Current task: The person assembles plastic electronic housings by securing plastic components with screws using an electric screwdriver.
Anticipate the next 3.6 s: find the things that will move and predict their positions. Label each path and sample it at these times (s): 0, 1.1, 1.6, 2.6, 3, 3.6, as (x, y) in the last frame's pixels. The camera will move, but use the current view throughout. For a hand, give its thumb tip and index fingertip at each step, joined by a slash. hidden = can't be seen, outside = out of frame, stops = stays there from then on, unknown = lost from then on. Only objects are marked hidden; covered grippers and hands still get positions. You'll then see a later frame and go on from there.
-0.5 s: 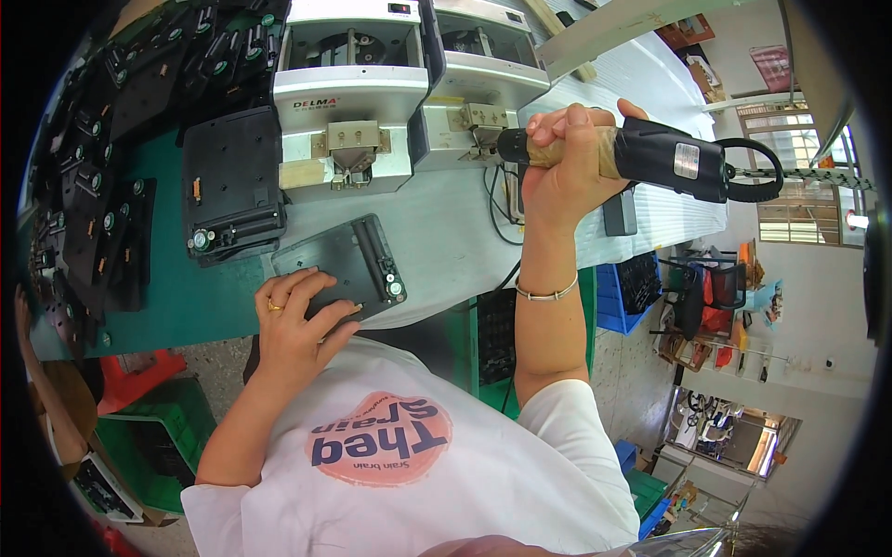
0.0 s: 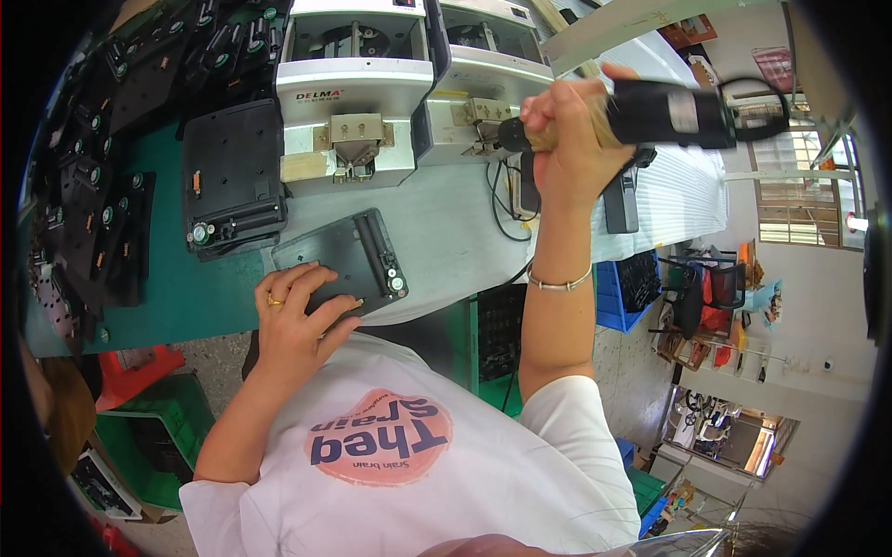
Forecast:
black electric screwdriver: (624, 116) (450, 314) (424, 321) (414, 348) (400, 364) (543, 272)
right hand: (562, 86)/(606, 66) (368, 312)/(418, 250) (354, 308)/(393, 250) (353, 326)/(411, 281) (348, 339)/(399, 317) (499, 251)/(554, 196)

